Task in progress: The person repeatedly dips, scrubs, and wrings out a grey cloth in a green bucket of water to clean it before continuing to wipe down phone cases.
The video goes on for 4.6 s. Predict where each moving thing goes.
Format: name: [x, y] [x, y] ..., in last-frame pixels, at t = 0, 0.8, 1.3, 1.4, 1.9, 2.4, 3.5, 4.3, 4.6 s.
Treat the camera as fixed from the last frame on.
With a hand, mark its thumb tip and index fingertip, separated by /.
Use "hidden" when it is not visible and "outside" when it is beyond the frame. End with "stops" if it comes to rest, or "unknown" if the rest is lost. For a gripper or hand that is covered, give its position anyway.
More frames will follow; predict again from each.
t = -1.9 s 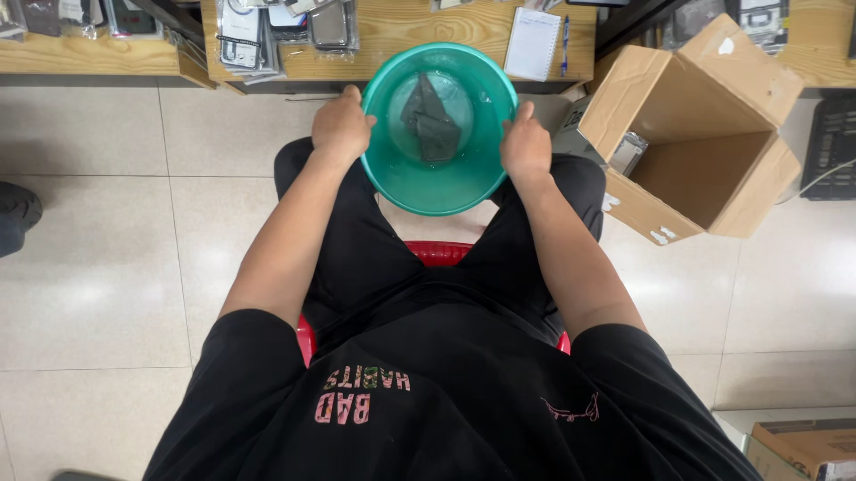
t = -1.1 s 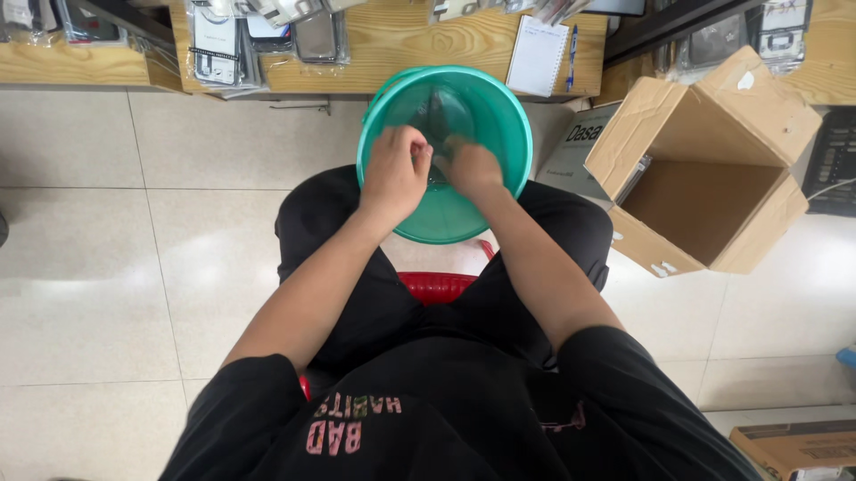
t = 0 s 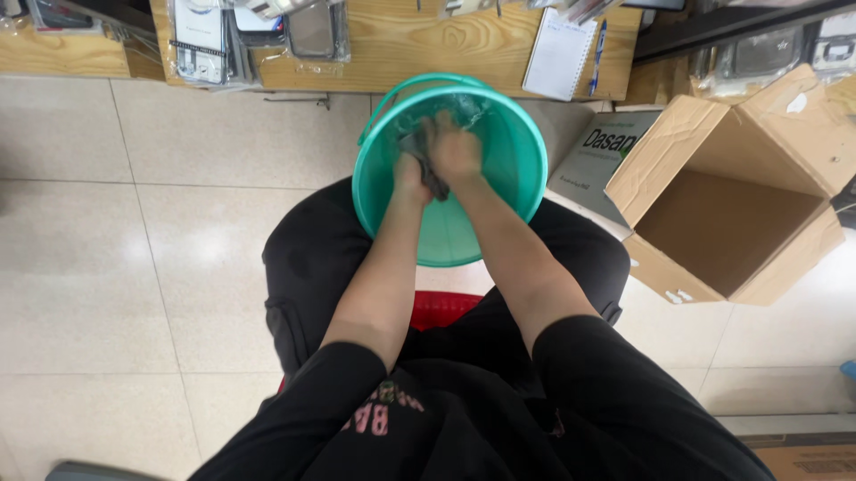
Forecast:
grey cloth: [424, 155] [416, 139] [444, 154] [444, 149] [447, 149] [439, 134] [433, 148] [417, 137] [442, 139]
left hand: [422, 123]/[447, 152] [412, 113]/[421, 126] [429, 112]/[444, 137] [415, 104]/[427, 118] [423, 111]/[410, 119] [408, 95]/[397, 108] [407, 110]/[414, 121] [410, 113]/[421, 129] [423, 106]/[416, 111]
right hand: [423, 121]/[439, 128] [398, 139]/[414, 145] [439, 106]/[457, 111] [450, 115]/[470, 106] [443, 143]/[466, 135] [454, 126]/[473, 119] [435, 106]/[451, 101] [412, 130]/[424, 137] [452, 104]/[466, 116]

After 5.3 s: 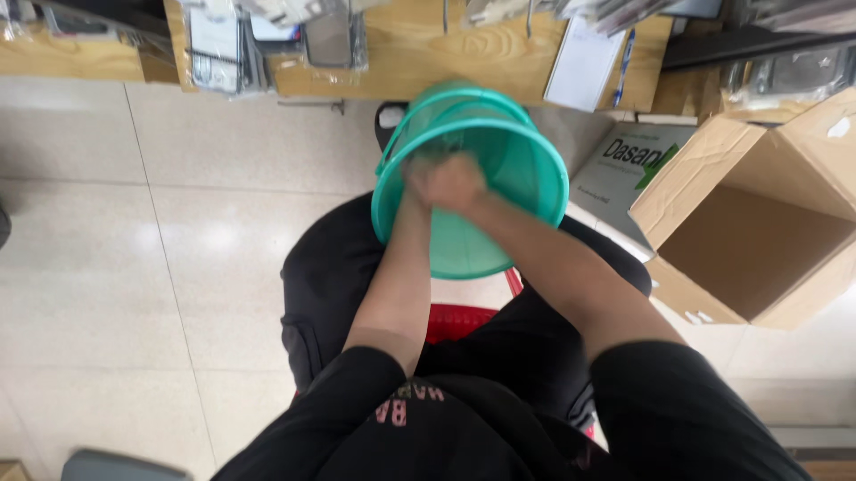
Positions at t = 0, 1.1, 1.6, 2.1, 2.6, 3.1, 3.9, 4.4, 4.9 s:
grey cloth: [431, 155] [423, 167] [448, 164] [448, 173] [441, 181] [443, 157] [435, 172] [437, 158] [425, 172]
left hand: [413, 137]/[437, 154] [433, 137]/[440, 152] [431, 132]/[409, 140] [442, 146]/[413, 148] [442, 152]/[442, 173] [437, 143]/[397, 145] [431, 142]/[409, 151] [442, 147]/[409, 152] [440, 148]/[443, 163]
right hand: [406, 181]/[431, 184] [399, 179]/[405, 179] [445, 132]/[471, 125] [431, 181]/[449, 165] [429, 138]/[442, 150] [451, 152]/[475, 134] [426, 123]/[444, 133] [461, 180]/[458, 145] [415, 175]/[434, 174]

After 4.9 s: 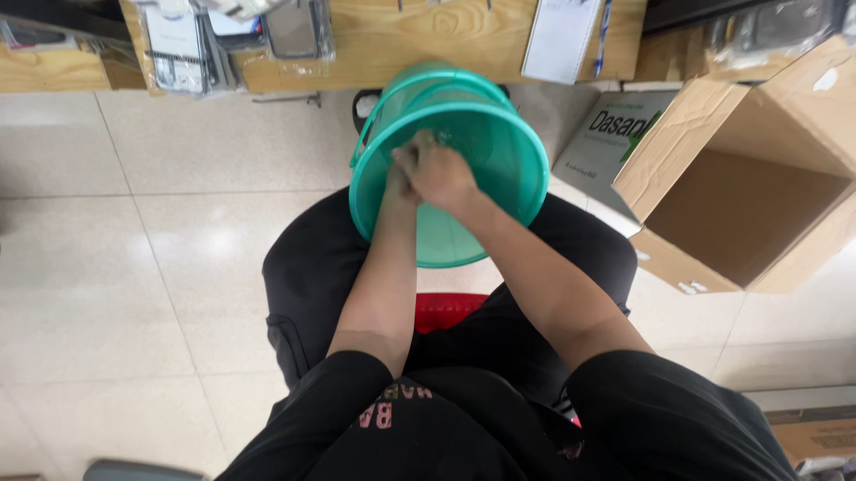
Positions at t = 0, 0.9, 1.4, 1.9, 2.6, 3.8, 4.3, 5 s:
grey cloth: [409, 156] [424, 140] [405, 162] [432, 145] [409, 154] [400, 146] [425, 147] [405, 145]
left hand: [423, 130]/[428, 146] [420, 133]/[390, 138] [422, 130]/[427, 139] [419, 116]/[379, 130] [423, 131]/[419, 144] [397, 105]/[404, 119] [403, 123]/[399, 131] [413, 106]/[426, 120]
right hand: [398, 160]/[419, 158] [450, 156]/[460, 129] [377, 177]/[388, 173] [435, 120]/[460, 112] [376, 185]/[390, 190] [371, 164]/[388, 176] [434, 109]/[442, 110] [380, 176]/[392, 180]

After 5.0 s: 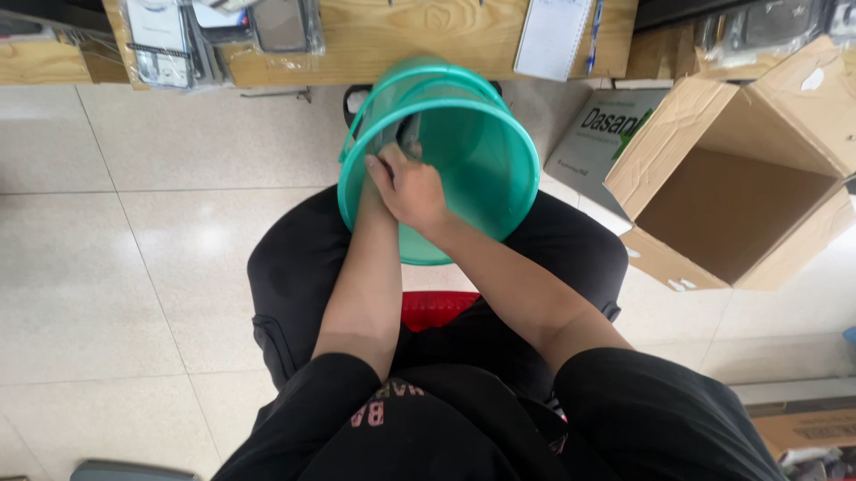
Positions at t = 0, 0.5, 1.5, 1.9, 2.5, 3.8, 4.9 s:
grey cloth: [400, 138] [420, 133] [424, 151] [420, 136] [405, 140] [394, 140] [405, 143]
left hand: [409, 97]/[422, 112] [407, 101]/[389, 106] [417, 120]/[431, 131] [432, 110]/[394, 111] [409, 122]/[418, 135] [396, 128]/[413, 142] [409, 111]/[409, 131]
right hand: [374, 169]/[387, 173] [430, 101]/[440, 99] [424, 96]/[430, 108] [435, 160]/[449, 135] [367, 173]/[392, 180] [370, 179]/[374, 182] [389, 146]/[403, 149]

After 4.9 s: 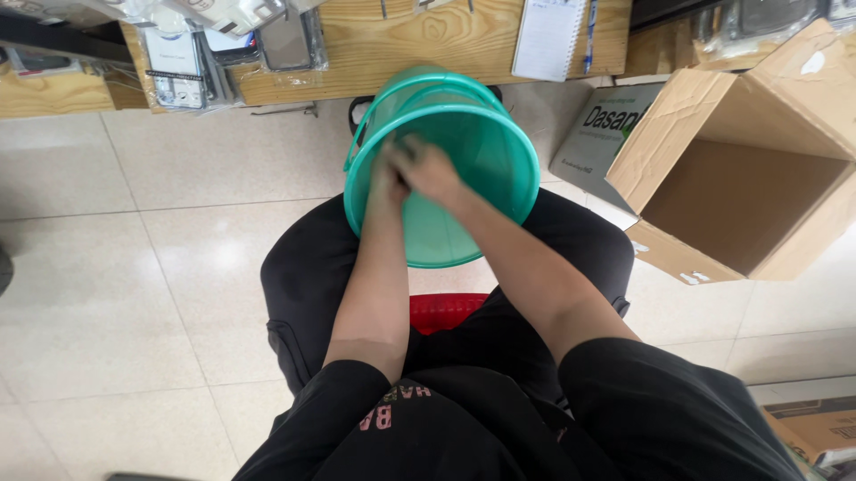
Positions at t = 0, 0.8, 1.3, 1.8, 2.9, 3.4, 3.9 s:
grey cloth: [403, 151] [405, 144] [411, 156] [436, 157] [445, 150] [461, 240] hidden
left hand: [405, 120]/[406, 140] [403, 135]/[372, 147] [410, 124]/[422, 143] [429, 136]/[438, 145] [453, 161]/[465, 148] [499, 256]/[463, 247] [491, 258]/[456, 259]
right hand: [387, 154]/[402, 157] [418, 145]/[446, 120] [415, 166]/[412, 153] [433, 128]/[451, 136] [437, 127]/[421, 115] [399, 172]/[421, 173] [392, 216]/[411, 202]

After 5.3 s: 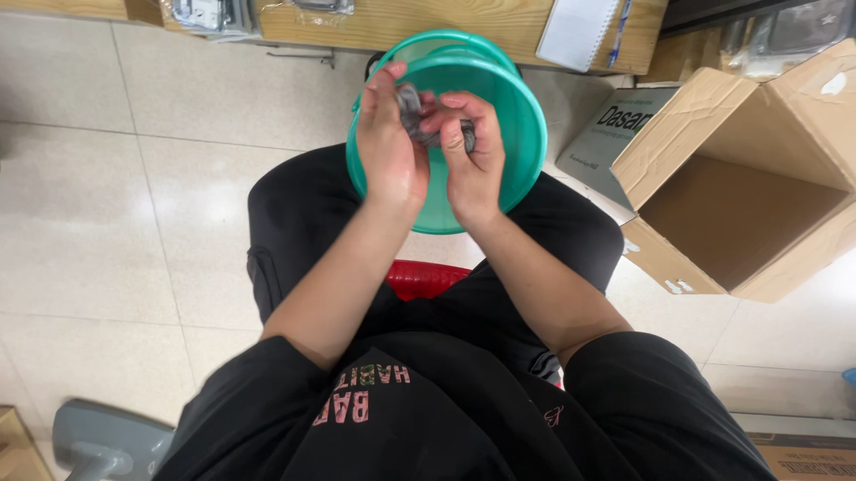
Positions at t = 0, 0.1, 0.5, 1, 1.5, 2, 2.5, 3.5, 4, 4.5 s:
grey cloth: [428, 123] [445, 133] [436, 140] [427, 147] [420, 153] [405, 133] hidden hidden hidden [381, 164]
left hand: [381, 80]/[404, 76] [382, 79]/[424, 134] [542, 248]/[495, 233] [475, 266]/[437, 244] [476, 213]/[456, 215] [394, 99]/[396, 106] [503, 221]/[489, 240] [476, 234]/[444, 229] [475, 207]/[461, 192] [451, 181]/[454, 175]
right hand: [454, 131]/[450, 112] [465, 121]/[459, 102] [443, 116]/[429, 126] [388, 159]/[386, 168] [423, 80]/[426, 110] [436, 131]/[438, 169] [480, 86]/[463, 118] [384, 163]/[408, 176] [425, 148]/[417, 161] [425, 174]/[441, 172]

